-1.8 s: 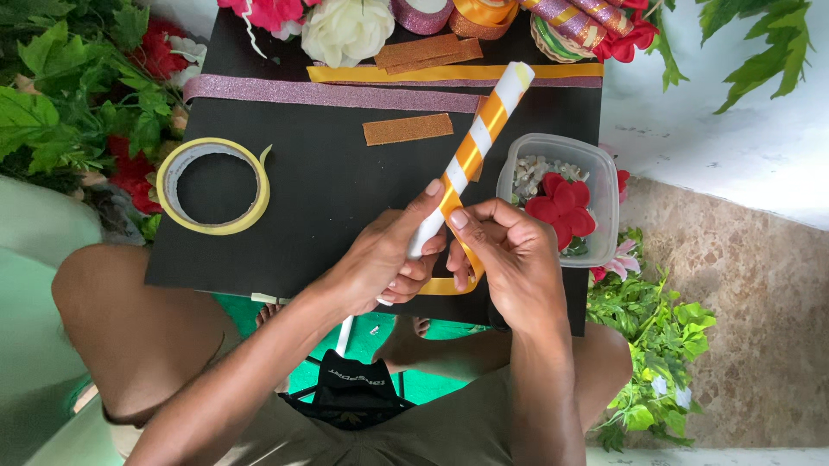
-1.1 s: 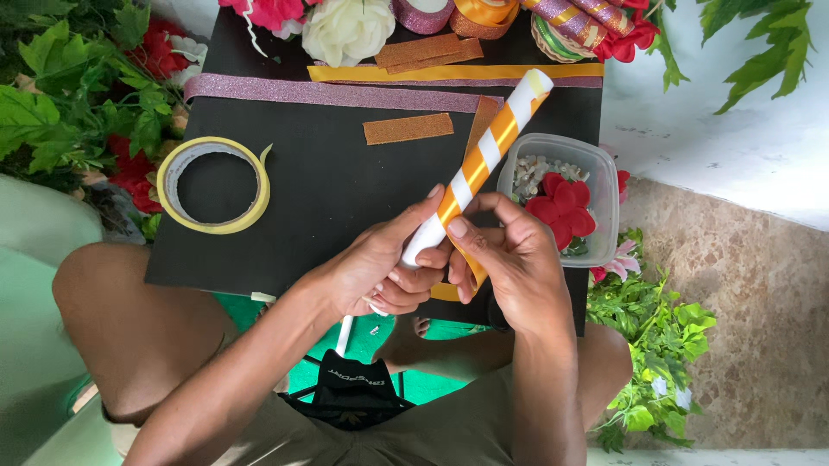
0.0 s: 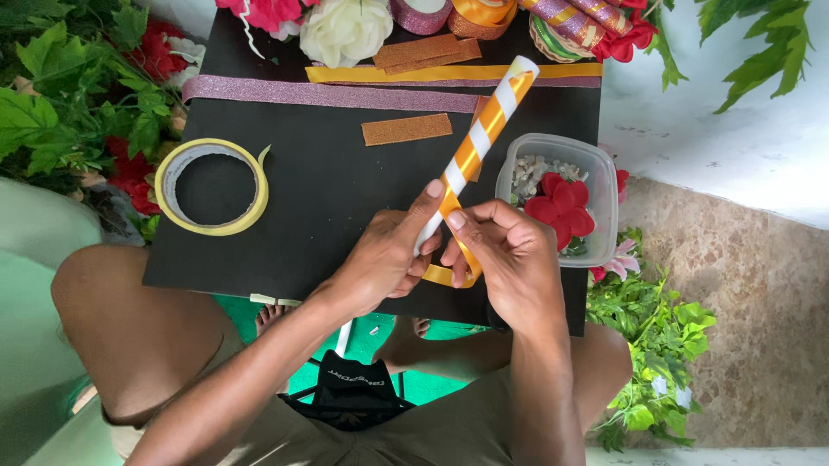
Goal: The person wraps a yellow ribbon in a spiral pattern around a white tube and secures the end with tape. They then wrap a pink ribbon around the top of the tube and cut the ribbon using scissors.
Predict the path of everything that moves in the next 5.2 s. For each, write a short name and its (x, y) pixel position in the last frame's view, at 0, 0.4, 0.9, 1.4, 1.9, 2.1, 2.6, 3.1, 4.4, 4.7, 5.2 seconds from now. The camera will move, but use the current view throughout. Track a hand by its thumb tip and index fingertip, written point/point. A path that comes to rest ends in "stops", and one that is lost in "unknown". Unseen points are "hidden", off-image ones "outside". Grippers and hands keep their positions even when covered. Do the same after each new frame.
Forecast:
white tube: (460, 172) (458, 175) (466, 181) (474, 184) (467, 166) (462, 154) (469, 164) (473, 172) (466, 155) (475, 161) (493, 163)
yellow satin ribbon: (464, 164) (464, 164) (473, 172) (479, 176) (470, 163) (463, 154) (471, 162) (473, 172) (466, 155) (474, 165) (490, 168)
left hand: (435, 182)/(431, 250) (434, 178)/(428, 251) (438, 183)/(423, 257) (442, 185)/(444, 267) (437, 189)/(435, 255) (431, 177)/(425, 248) (425, 172)/(424, 253) (433, 182)/(421, 264) (426, 172)/(420, 246) (432, 181)/(420, 254) (449, 184)/(457, 267)

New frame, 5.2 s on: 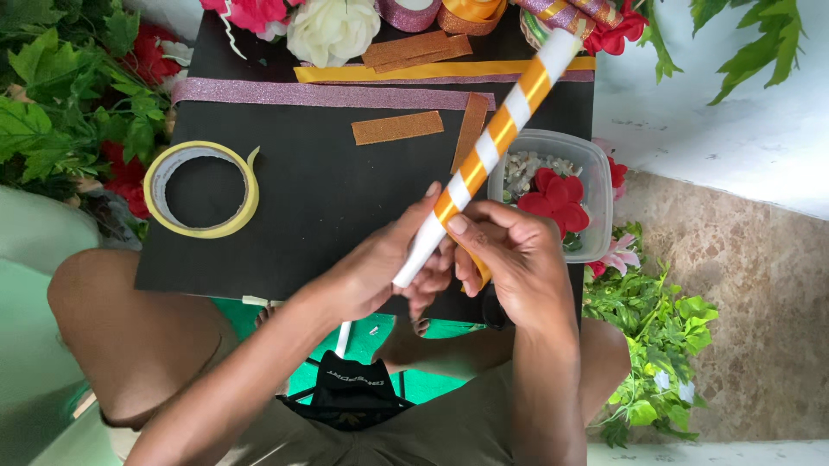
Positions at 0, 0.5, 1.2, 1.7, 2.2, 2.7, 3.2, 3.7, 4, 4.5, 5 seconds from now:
white tube: (482, 159) (467, 145) (461, 143) (473, 152) (476, 154) (425, 175) (373, 129) (378, 137) (367, 171) (366, 176) (363, 183)
yellow satin ribbon: (479, 164) (463, 153) (457, 151) (468, 161) (476, 154) (426, 161) (373, 129) (378, 137) (367, 171) (366, 176) (363, 183)
left hand: (438, 182)/(449, 265) (425, 189)/(428, 255) (416, 174)/(416, 248) (421, 181)/(411, 258) (441, 198)/(450, 202) (430, 245)/(426, 242) (416, 185)/(410, 184) (432, 195)/(428, 191) (422, 186)/(431, 194) (420, 181)/(426, 190) (418, 185)/(420, 188)
right hand: (452, 225)/(444, 227) (449, 217)/(443, 221) (444, 217)/(438, 229) (442, 226)/(435, 230) (450, 235)/(442, 237) (428, 254)/(420, 253) (424, 218)/(415, 230) (436, 206)/(437, 194) (432, 218)/(442, 195) (439, 210)/(440, 197) (439, 208)/(439, 201)

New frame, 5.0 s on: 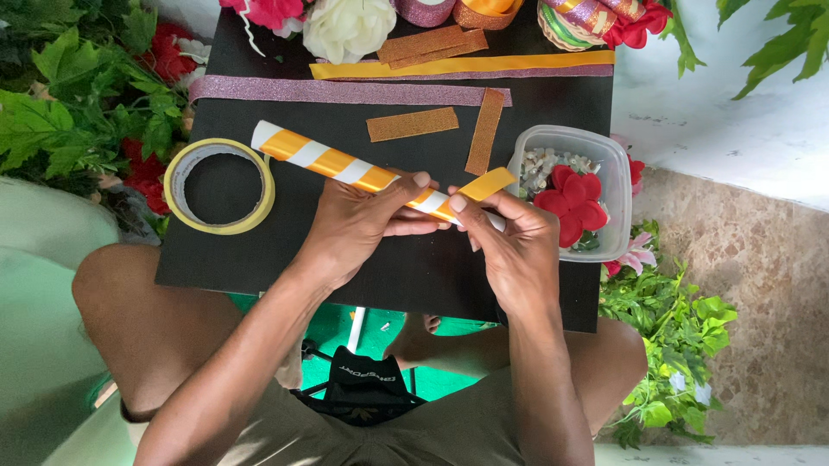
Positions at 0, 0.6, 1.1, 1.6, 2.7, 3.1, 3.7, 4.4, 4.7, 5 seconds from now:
left hand: (434, 183)/(435, 186) (434, 178)/(434, 190) (439, 174)/(439, 190) (435, 189)/(432, 187) (446, 195)/(443, 196) (444, 189)/(445, 190) (442, 194)/(437, 196) (449, 186)/(437, 194) (446, 193)/(439, 199) (452, 194)/(446, 197)

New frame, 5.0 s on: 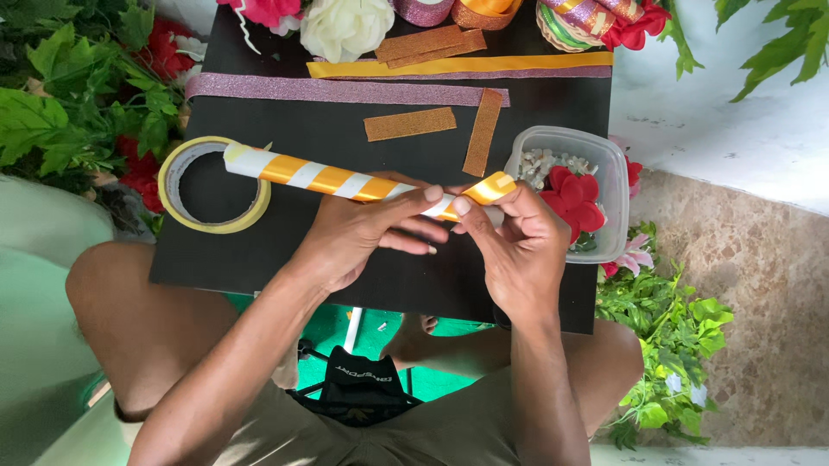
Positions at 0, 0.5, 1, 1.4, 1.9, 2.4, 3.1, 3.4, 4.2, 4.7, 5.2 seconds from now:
white tube: (365, 188) (356, 189) (362, 189) (355, 189) (370, 183) (354, 187) (354, 185) (345, 185) (326, 184) (333, 190) (331, 189)
yellow satin ribbon: (373, 189) (367, 190) (374, 191) (367, 190) (380, 186) (366, 190) (365, 187) (345, 185) (326, 184) (333, 190) (331, 189)
left hand: (450, 195)/(444, 197) (441, 190)/(435, 199) (446, 192)/(443, 202) (440, 195)/(434, 197) (446, 174)/(451, 195) (443, 192)/(438, 194) (447, 188)/(433, 194) (447, 201)/(438, 194) (430, 229)/(431, 192) (449, 241)/(448, 200) (447, 243)/(446, 202)

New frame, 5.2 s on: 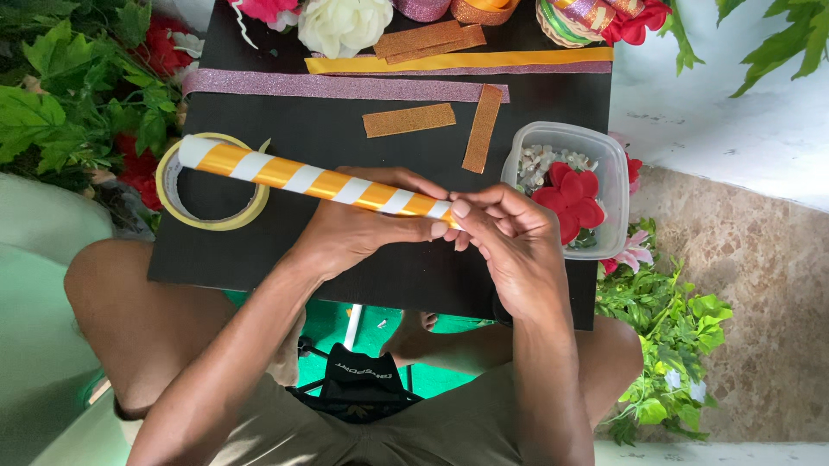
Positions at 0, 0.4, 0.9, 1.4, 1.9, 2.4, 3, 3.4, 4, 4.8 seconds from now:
white tube: (330, 185) (323, 181) (201, 146) (176, 156) (220, 158) (290, 166) (292, 163) (293, 167) (295, 165) (298, 173)
yellow satin ribbon: (330, 185) (323, 181) (213, 147) (176, 156) (220, 158) (290, 166) (292, 163) (293, 167) (295, 165) (298, 173)
small piece of masking tape: hidden hidden (305, 293) (304, 295) (347, 294) (421, 216) (427, 205) (430, 203) (425, 214) (418, 237)
left hand: (446, 239)/(446, 198) (445, 229)/(439, 200) (346, 171)/(346, 153) (322, 194)/(325, 168) (362, 206)/(358, 185) (405, 231)/(403, 197) (406, 226)/(406, 195) (406, 222)/(407, 194) (417, 228)/(412, 196) (405, 250)/(410, 210)
right hand: (457, 211)/(456, 200) (449, 210)/(446, 201) (344, 321)/(342, 320) (311, 300)/(311, 307) (359, 300)/(363, 298) (426, 212)/(431, 216) (424, 212)/(431, 213) (425, 214)/(433, 200) (439, 207)/(427, 200) (419, 246)/(414, 227)

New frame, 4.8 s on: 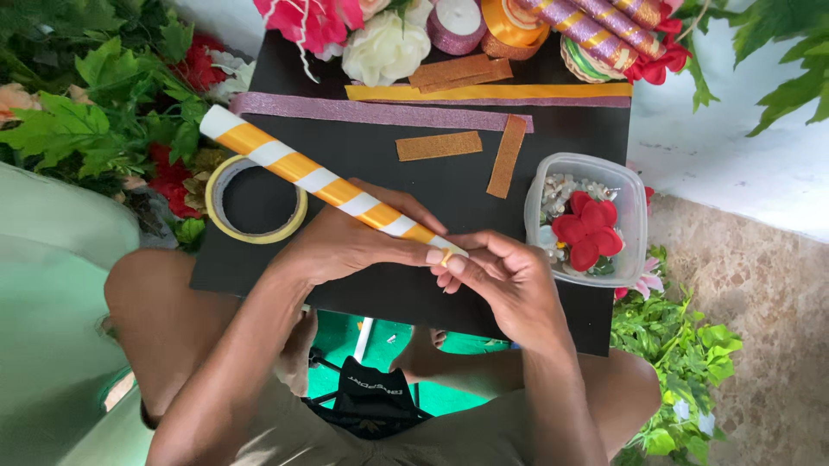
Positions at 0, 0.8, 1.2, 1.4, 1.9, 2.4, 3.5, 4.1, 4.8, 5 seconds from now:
white tube: (337, 192) (75, 169) (108, 173) (117, 171) (185, 177) (327, 238) (354, 206) (409, 239) (428, 254) (426, 253)
yellow satin ribbon: (337, 192) (75, 169) (108, 173) (117, 171) (185, 177) (327, 238) (357, 202) (441, 215) (467, 229) (465, 232)
pink glitter ribbon: (382, 114) (382, 114) (399, 114) (372, 114) (534, 24) hidden (577, 275) (481, 282) stops
left hand: (435, 268)/(441, 231) outside/(53, 129) (7, 63)/(91, 136) (24, 61)/(102, 135) (127, 62)/(191, 145) (330, 138)/(357, 209) (358, 147)/(408, 169) (436, 219)/(439, 251) (465, 246)/(495, 220) (462, 250)/(491, 221)
right hand: (448, 264)/(441, 246) (215, 110)/(223, 92) (253, 83)/(255, 79) (182, 52)/(207, 63) outside unknown

